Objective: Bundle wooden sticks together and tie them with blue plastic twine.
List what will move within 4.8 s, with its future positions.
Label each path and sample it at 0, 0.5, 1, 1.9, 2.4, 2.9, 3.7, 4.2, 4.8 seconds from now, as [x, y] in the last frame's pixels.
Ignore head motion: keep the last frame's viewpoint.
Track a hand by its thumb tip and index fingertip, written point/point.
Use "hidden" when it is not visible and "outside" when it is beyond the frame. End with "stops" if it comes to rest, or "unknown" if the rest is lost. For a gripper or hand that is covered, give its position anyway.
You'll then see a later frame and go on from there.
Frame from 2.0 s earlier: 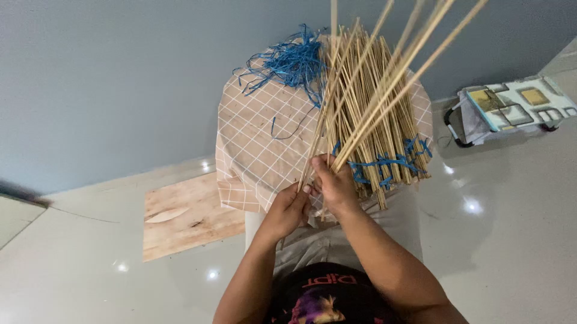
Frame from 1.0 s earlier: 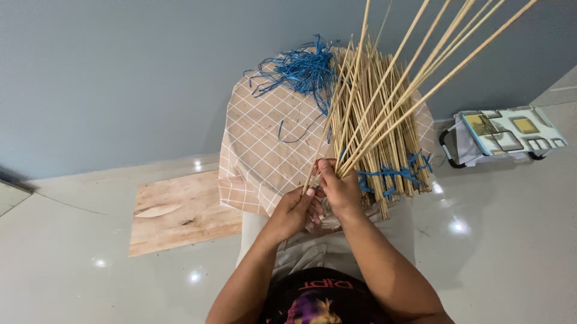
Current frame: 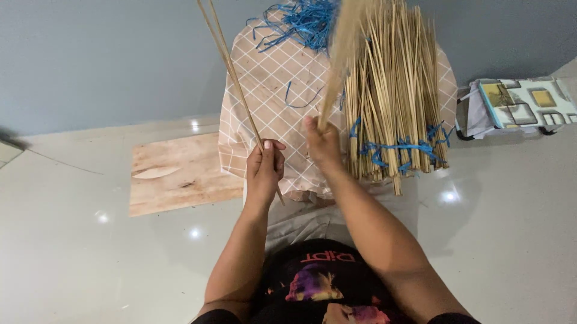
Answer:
bundle of wooden sticks: [341, 54] [347, 59] [347, 47] [429, 53] [227, 20] [167, 31] [184, 69] [164, 106] [154, 112]
left hand: [265, 142]/[281, 147] [286, 147]/[300, 156] [305, 152]/[318, 164] [292, 145]/[290, 127] [292, 130]/[270, 101] [299, 111]/[301, 116] [261, 121]/[280, 136] [256, 122]/[270, 152] [248, 133]/[263, 162]
right hand: [311, 118]/[314, 140] [314, 120]/[303, 125] [309, 136]/[307, 147] [362, 101]/[357, 98] [293, 128]/[297, 144] [287, 147]/[288, 143] [307, 165]/[308, 168] [304, 169]/[304, 167] [300, 174]/[297, 181]

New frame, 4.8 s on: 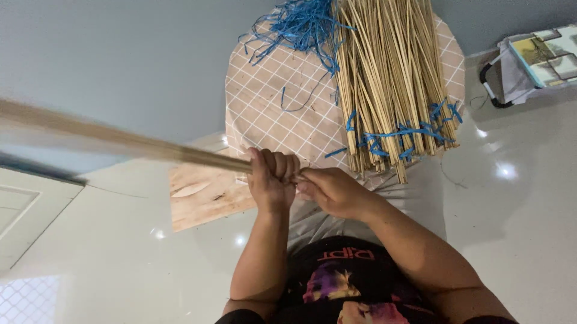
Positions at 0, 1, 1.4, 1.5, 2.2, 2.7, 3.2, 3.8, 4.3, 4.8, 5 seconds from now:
bundle of wooden sticks: [153, 148] [237, 193] [242, 191] [240, 187] [295, 137] [302, 146] [310, 202] [300, 203] [251, 173] [298, 93] [305, 94]
blue twine piece: hidden hidden [326, 49] [335, 37] [329, 95] [345, 150] [385, 191] [381, 208] [375, 187] [368, 167] [366, 159]
left hand: [244, 152]/[264, 178] [293, 153]/[287, 159] [293, 143]/[290, 157] [292, 140]/[287, 154] [315, 125]/[326, 104] [327, 127]/[339, 113] [384, 199]/[371, 192] [369, 212]/[373, 195] [352, 166]/[349, 158] [369, 171]/[381, 163] [360, 181]/[364, 153]
right hand: [300, 184]/[300, 192] [324, 113]/[317, 93] [327, 46]/[337, 55] [336, 35]/[350, 44] [363, 106]/[337, 101] [370, 166]/[353, 165] [383, 154]/[373, 153] [381, 177]/[363, 179] [349, 173]/[354, 171] [366, 176]/[360, 182] [364, 170]/[354, 174]

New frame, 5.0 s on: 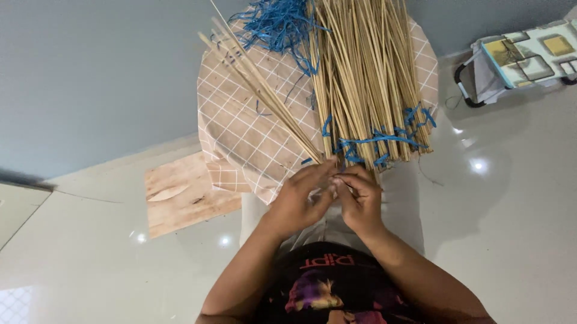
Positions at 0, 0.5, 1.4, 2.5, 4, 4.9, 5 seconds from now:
bundle of wooden sticks: [275, 103] [258, 143] [259, 149] [269, 156] [274, 153] stops
blue twine piece: [339, 167] [307, 187] [309, 181] [312, 205] [312, 201] [317, 191] [317, 190]
left hand: [333, 189]/[336, 162] [304, 189]/[295, 165] [307, 187]/[305, 183] [310, 202]/[297, 184] [303, 198]/[305, 200] [292, 199]/[292, 200] [291, 199]/[294, 199]
right hand: [338, 178]/[328, 182] [323, 193]/[309, 184] [310, 184]/[307, 183] [318, 201]/[312, 207] [321, 192]/[310, 194] [341, 181]/[336, 181] [342, 183]/[339, 182]

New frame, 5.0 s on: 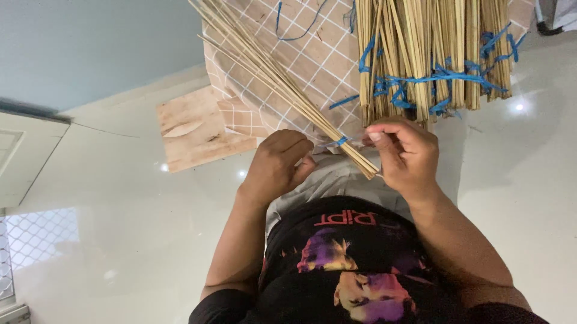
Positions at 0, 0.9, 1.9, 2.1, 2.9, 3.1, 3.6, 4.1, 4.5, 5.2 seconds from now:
bundle of wooden sticks: [288, 90] outside [184, 15] outside outside outside hidden hidden hidden hidden
blue twine piece: [342, 141] hidden [339, 134] [404, 106] hidden hidden hidden hidden hidden hidden
bundle of wooden sticks: hidden hidden hidden hidden [355, 20] [355, 20] [355, 20] [355, 20] [355, 20] [346, 28]
blue twine piece: hidden hidden hidden hidden [356, 58] [356, 58] [356, 58] [356, 58] [356, 58] [346, 76]
left hand: [309, 151]/[313, 151] [237, 36]/[248, 55] [304, 91]/[323, 119] [299, 104]/[333, 60] [307, 92]/[310, 82] [308, 95]/[309, 85] [313, 102]/[320, 95] [307, 95]/[316, 91] [289, 84]/[304, 85] [349, 117]/[340, 112]
right hand: [374, 133]/[370, 132] [370, 148]/[358, 143] [346, 156]/[346, 126] [408, 137]/[403, 118] [473, 76]/[487, 73] [501, 71]/[499, 65] [503, 141]/[474, 137] [431, 146]/[448, 139] [420, 175]/[425, 176] [404, 165]/[414, 157]

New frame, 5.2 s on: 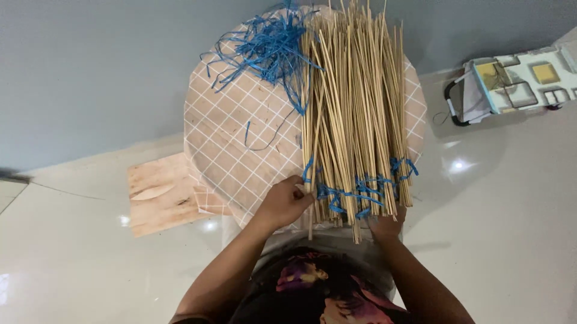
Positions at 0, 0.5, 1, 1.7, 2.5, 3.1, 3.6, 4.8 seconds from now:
bundle of wooden sticks: [307, 126] [297, 121] [300, 130] [298, 131] [281, 164] [231, 115] [249, 124] [184, 138]
single wooden stick: [314, 153] [314, 153] [314, 153] [365, 216] [488, 139] [524, 94] [506, 137] [233, 166]
blue twine piece: [307, 172] [288, 170] [286, 176] [289, 177] [239, 291] [234, 247] [258, 209] [177, 232]
left hand: [313, 198]/[307, 189] [289, 181]/[299, 192] [290, 190]/[296, 191] [295, 194]/[301, 193] [226, 309]/[220, 316] [224, 266]/[230, 248] [257, 213]/[270, 208] [203, 229]/[218, 226]
right hand: [370, 214]/[379, 206] [383, 206]/[393, 201] [343, 244]/[331, 235] outside [539, 278]/[546, 264] [511, 220]/[506, 189] [438, 209]/[451, 178] [285, 216]/[284, 200]

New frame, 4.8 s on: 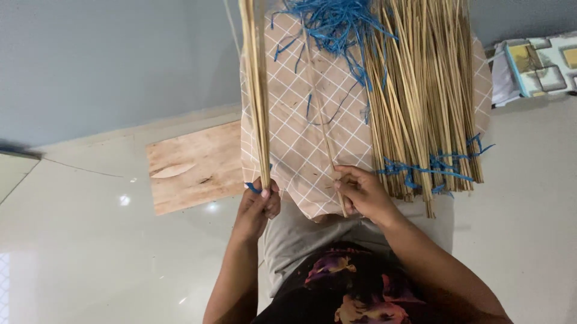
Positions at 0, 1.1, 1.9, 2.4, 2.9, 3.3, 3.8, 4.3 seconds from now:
bundle of wooden sticks: [258, 95] [435, 92] [430, 97] [397, 102] [472, 128] [474, 158] [506, 113] [324, 115]
single wooden stick: [323, 121] [382, 102] stops
blue twine piece: [254, 187] [365, 156] [383, 174] [387, 188] [350, 169] [345, 166] [250, 177] [287, 174]
left hand: [265, 190]/[275, 190] [362, 173]/[358, 161] [370, 174]/[371, 168] [378, 186]/[371, 187] [344, 173]/[348, 173] [334, 164]/[336, 163] [227, 183]/[235, 165] [278, 167]/[277, 156]
right hand: [338, 186]/[336, 170] [386, 137]/[380, 140] [389, 148]/[380, 151] [380, 161]/[369, 163] [401, 163]/[399, 177] [411, 159]/[401, 179] [452, 132]/[436, 156] [329, 148]/[322, 149]

